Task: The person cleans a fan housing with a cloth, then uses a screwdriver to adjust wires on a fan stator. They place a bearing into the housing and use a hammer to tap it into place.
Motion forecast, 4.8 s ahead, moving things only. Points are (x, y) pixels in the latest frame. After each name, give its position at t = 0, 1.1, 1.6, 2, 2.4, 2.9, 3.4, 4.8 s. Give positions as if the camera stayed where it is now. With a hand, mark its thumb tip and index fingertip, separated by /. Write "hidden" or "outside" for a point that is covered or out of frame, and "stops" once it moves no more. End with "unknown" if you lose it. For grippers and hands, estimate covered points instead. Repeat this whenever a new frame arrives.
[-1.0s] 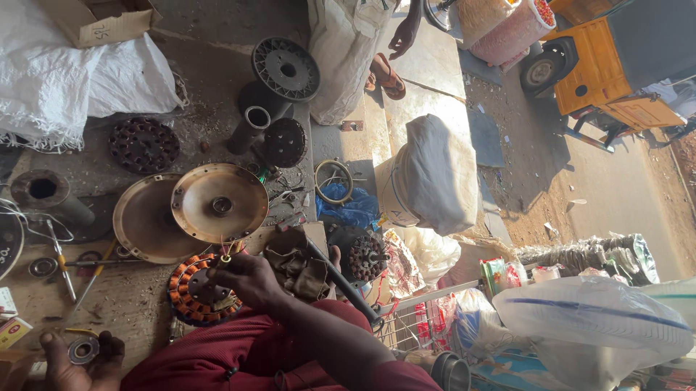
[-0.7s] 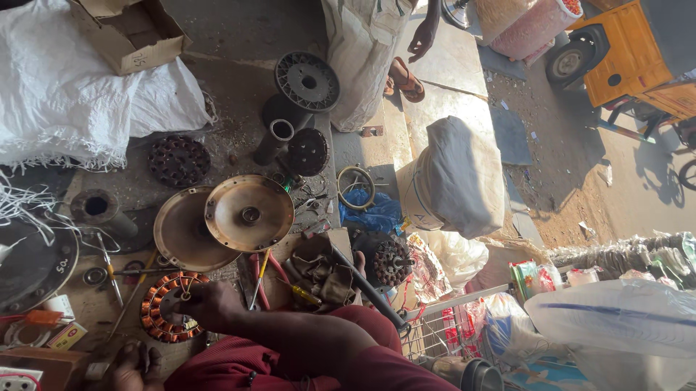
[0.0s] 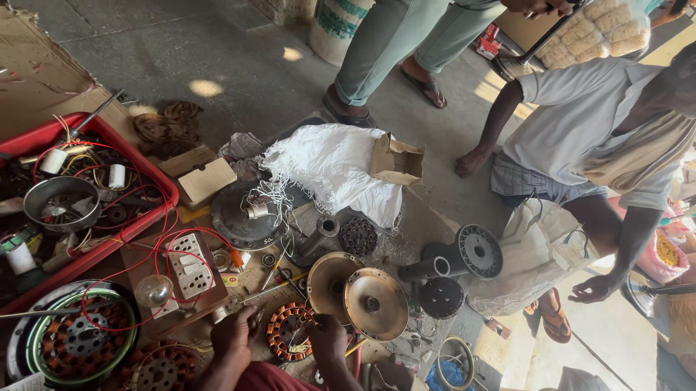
bronze round fan housing cover: (375, 304) (375, 304) (375, 304) (375, 304) (375, 304) (375, 304) (375, 304) (308, 218)
steel ball bearing: hidden hidden hidden hidden (368, 353) (373, 364) (365, 361) (349, 254)
steel ball bearing: hidden hidden (283, 354) (303, 351) (323, 349) (326, 357) (329, 356) (238, 341)
left hand: (249, 299)/(253, 307) (172, 158)/(198, 145) (284, 329)/(293, 327) (326, 347)/(333, 349) (319, 352)/(325, 335) (323, 354)/(328, 340) (318, 350)/(327, 341) (233, 345)/(238, 331)
right hand: (306, 324)/(313, 314) (204, 142)/(186, 132) (301, 338)/(303, 321) (316, 376)/(321, 354) (376, 365)/(368, 351) (389, 366)/(375, 353) (382, 360)/(369, 350) (333, 256)/(336, 246)

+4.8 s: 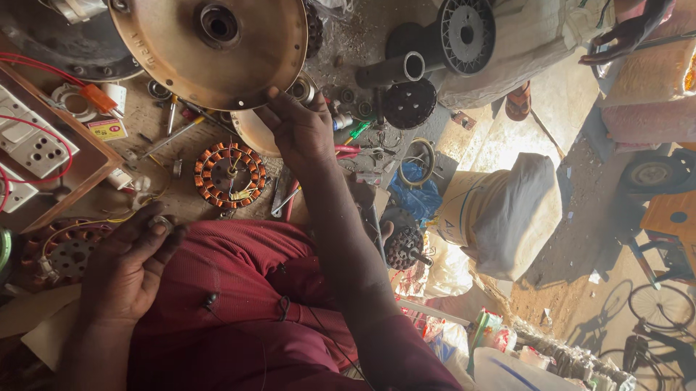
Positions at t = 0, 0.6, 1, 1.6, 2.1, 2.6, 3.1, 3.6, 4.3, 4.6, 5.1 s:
bronze round fan housing cover: (212, 24) (208, 27) (215, 29) (218, 31) (219, 41) (225, 32) (231, 37) (228, 26) (231, 35) stops
steel ball bearing: (300, 89) (303, 44) (227, 29) (229, 30) (219, 41) (232, 31) (235, 35) (233, 22) (238, 30) stops
dark-handled hammer: (378, 234) (378, 234) (378, 234) (378, 234) (402, 228) (408, 163) (284, 95) (297, 93) (307, 103) (299, 103) (285, 131)
left hand: (154, 233)/(155, 213) (146, 89)/(161, 98) (188, 60)/(182, 43) (192, 47)/(190, 33) (196, 62)/(198, 46) (198, 55)/(167, 51) (207, 46)/(170, 40) (200, 39)/(158, 33) (210, 40)/(160, 32) (208, 43)/(157, 42) (204, 47)/(158, 46)
right hand: (275, 94)/(278, 77) (306, 73)/(305, 52) (229, 44)/(213, 18) (381, 192)/(382, 192) (410, 264)/(414, 250) (412, 223)/(418, 188) (308, 180)/(320, 137) (315, 184)/(323, 143) (323, 185)/(330, 147) (318, 201)/(328, 153) (314, 199)/(323, 155)

